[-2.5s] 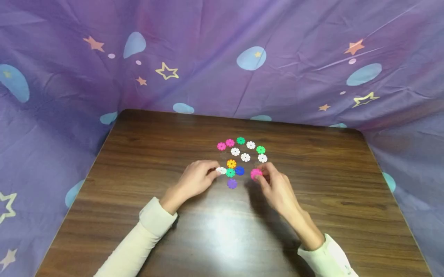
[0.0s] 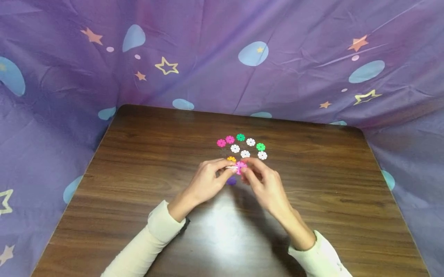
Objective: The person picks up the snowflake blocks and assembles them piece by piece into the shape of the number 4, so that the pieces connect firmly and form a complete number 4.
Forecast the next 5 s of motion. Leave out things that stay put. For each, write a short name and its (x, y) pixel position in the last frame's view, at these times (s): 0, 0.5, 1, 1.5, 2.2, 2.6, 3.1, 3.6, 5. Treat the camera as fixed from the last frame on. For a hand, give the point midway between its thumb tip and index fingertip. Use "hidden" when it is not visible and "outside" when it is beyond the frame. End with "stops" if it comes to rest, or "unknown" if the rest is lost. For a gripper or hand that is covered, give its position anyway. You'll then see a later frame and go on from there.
purple snowflake block: (232, 181) (232, 181) (232, 181) (233, 183) (245, 182) (253, 170) (260, 161) (257, 160) (247, 162)
right hand: (248, 164) (258, 172) (249, 184) (239, 180) (248, 181) (255, 171) (260, 164) (260, 161) (252, 161)

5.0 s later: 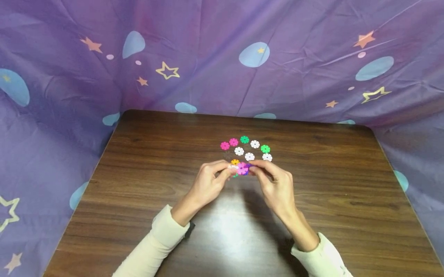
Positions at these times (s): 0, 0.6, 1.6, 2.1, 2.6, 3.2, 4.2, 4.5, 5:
white snowflake block: (234, 167) hidden hidden hidden hidden hidden hidden hidden (221, 178)
pink snowflake block: (242, 168) (238, 169) (230, 170) (229, 171) (228, 171) (229, 173) (232, 171) hidden hidden
purple snowflake block: (248, 168) (245, 168) (235, 163) (233, 163) (232, 164) (234, 165) (241, 169) stops
brown snowflake block: (263, 167) (263, 167) (263, 167) (263, 167) (262, 166) (263, 166) (262, 165) (257, 167) (251, 169)
right hand: (256, 165) (256, 167) (271, 166) (270, 166) (269, 165) (269, 164) (266, 164) (261, 164) (257, 166)

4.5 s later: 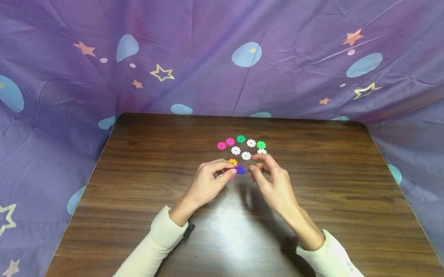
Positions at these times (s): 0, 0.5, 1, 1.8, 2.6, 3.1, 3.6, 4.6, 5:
purple snowflake block: (237, 168) (236, 169) (236, 169) (228, 165) stops
brown snowflake block: (250, 164) (245, 166) (243, 166) (234, 162) stops
blue snowflake block: (241, 171) (241, 171) (241, 171) (241, 171) (241, 171) (241, 171) (245, 169) (251, 162) (249, 161)
left hand: (242, 169) (242, 171) (243, 169) (234, 166) (233, 167) (234, 167) stops
right hand: (256, 163) (253, 165) (252, 164) (257, 172) (251, 171) (247, 170) (252, 169) (257, 159) (257, 159)

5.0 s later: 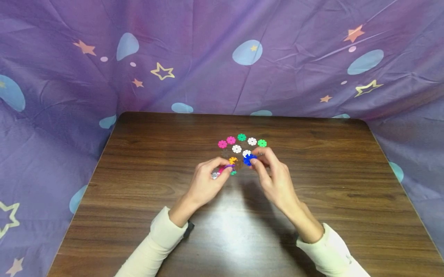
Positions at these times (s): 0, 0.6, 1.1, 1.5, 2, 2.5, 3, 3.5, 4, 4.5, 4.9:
white snowflake block: (215, 175) (216, 174) (222, 180) (219, 184) (218, 183) (219, 184) (219, 185) (216, 184) (213, 187) (212, 188) hidden
pink snowflake block: (221, 171) (221, 170) (223, 174) (224, 177) (222, 176) (224, 177) (224, 177) (221, 176) (218, 180) (217, 181) hidden
purple snowflake block: (230, 166) (231, 166) (233, 168) (231, 171) (229, 170) (229, 171) (229, 171) (227, 170) (224, 174) stops
blue snowflake block: (250, 159) (247, 161) (247, 157) (245, 159) (239, 154) (239, 154) (238, 154) (235, 153) (233, 158) (233, 159) (235, 162)
teal green snowflake block: (233, 172) (233, 172) (233, 172) (233, 172) (233, 172) (233, 172) (233, 172) (237, 171) (248, 169) (253, 164) (252, 162)
left hand: (237, 167) (238, 166) (239, 165) (242, 161) (238, 159) (239, 159) (239, 158) (236, 158) (237, 160) stops
right hand: (257, 157) (255, 159) (254, 154) (251, 155) (260, 159) (252, 171) (239, 168) (243, 172) (253, 167) (258, 161) (258, 159)

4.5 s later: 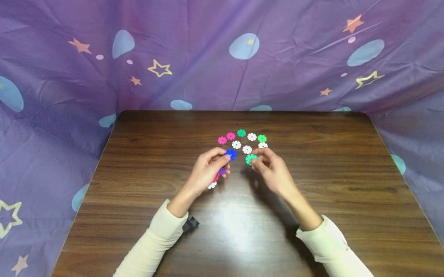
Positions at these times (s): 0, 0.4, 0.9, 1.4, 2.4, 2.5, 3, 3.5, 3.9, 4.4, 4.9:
teal green snowflake block: (251, 159) (250, 157) (248, 156) (244, 156) (236, 157) (236, 156) (233, 154) stops
right hand: (257, 157) (257, 154) (255, 153) (250, 152) (245, 151) (247, 150) (266, 155) (272, 155) (270, 149) (266, 147) (266, 152)

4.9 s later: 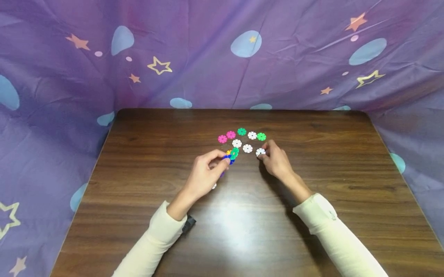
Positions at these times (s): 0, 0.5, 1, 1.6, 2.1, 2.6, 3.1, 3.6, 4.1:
white snowflake block: (214, 185) (214, 187) (215, 187) hidden hidden hidden hidden (192, 155) (200, 134)
purple snowflake block: hidden hidden hidden hidden hidden hidden (217, 167) (218, 155) (218, 143)
teal green snowflake block: (234, 153) (236, 154) (237, 155) (238, 157) (239, 159) (240, 161) (238, 164) (238, 162) (240, 159)
white snowflake block: (261, 152) (258, 154) (256, 154) (254, 153) (248, 153) (247, 156) (244, 161) stops
left hand: (236, 160) (237, 161) (238, 162) (239, 163) (240, 164) (240, 164) (239, 165) (236, 155) (244, 167)
right hand: (266, 151) (264, 152) (262, 154) (262, 151) (258, 151) (255, 153) (254, 159) stops

